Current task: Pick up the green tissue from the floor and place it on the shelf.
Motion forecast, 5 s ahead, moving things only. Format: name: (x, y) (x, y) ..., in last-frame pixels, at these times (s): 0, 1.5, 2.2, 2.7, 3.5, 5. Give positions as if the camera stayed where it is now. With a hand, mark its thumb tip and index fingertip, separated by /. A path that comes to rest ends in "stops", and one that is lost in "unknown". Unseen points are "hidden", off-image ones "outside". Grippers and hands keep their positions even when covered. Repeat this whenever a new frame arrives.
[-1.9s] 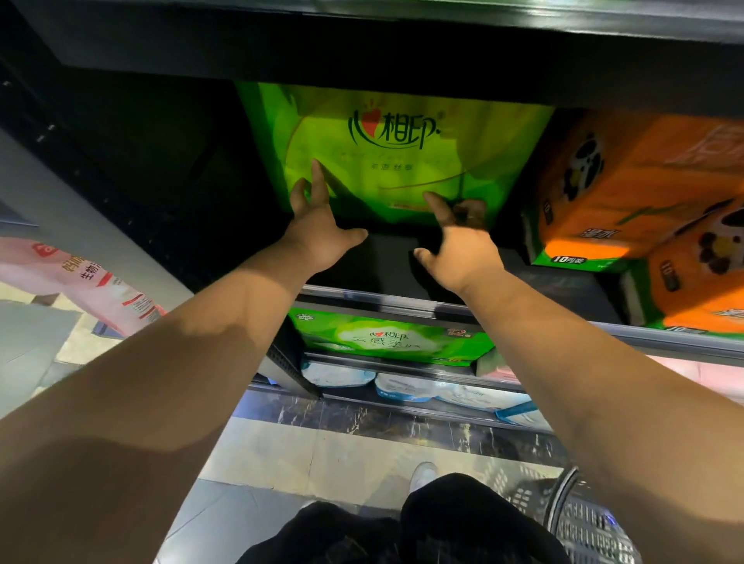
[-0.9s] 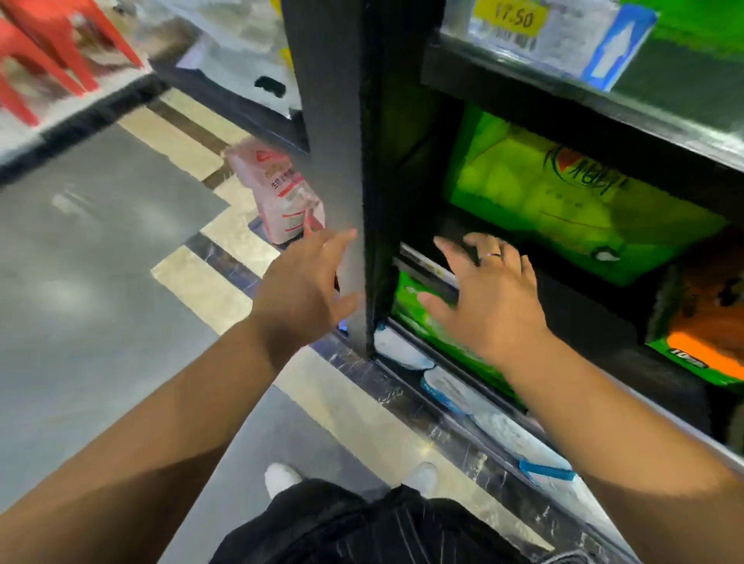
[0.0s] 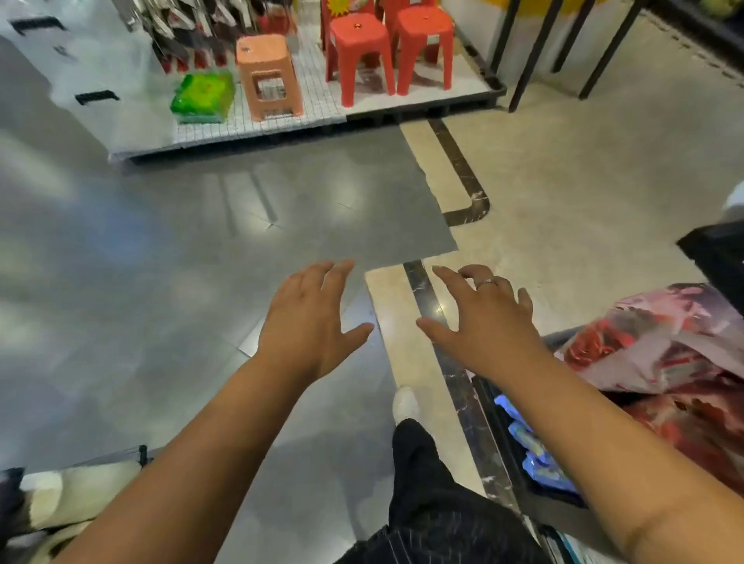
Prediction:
green tissue pack: (203, 97) (203, 97) (203, 97) (203, 97) (202, 107) (183, 62)
left hand: (374, 314)/(350, 248) outside outside (172, 64)/(163, 65) (185, 96)/(171, 105) (140, 39)/(132, 42)
right hand: (421, 311)/(439, 258) outside outside (186, 57)/(191, 52) (209, 85)/(221, 82) (179, 21)/(190, 21)

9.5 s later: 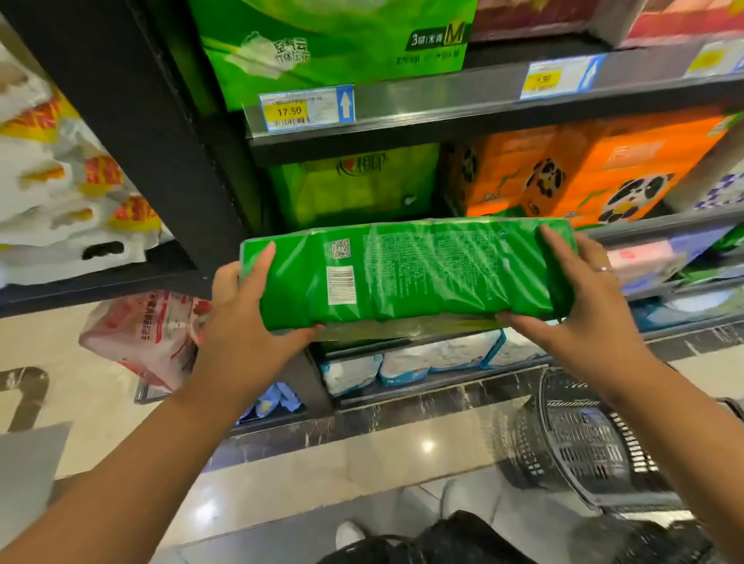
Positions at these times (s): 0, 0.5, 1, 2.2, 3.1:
green tissue pack: (407, 279) (429, 234) (429, 203) (387, 199) (374, 204)
left hand: (316, 323)/(268, 239) (346, 297)/(290, 234) (344, 257)/(298, 205) (338, 220)/(286, 199) (354, 231)/(287, 223)
right hand: (501, 312)/(540, 221) (515, 244)/(538, 176) (507, 217)/(522, 159) (448, 213)/(457, 188) (436, 219)/(444, 189)

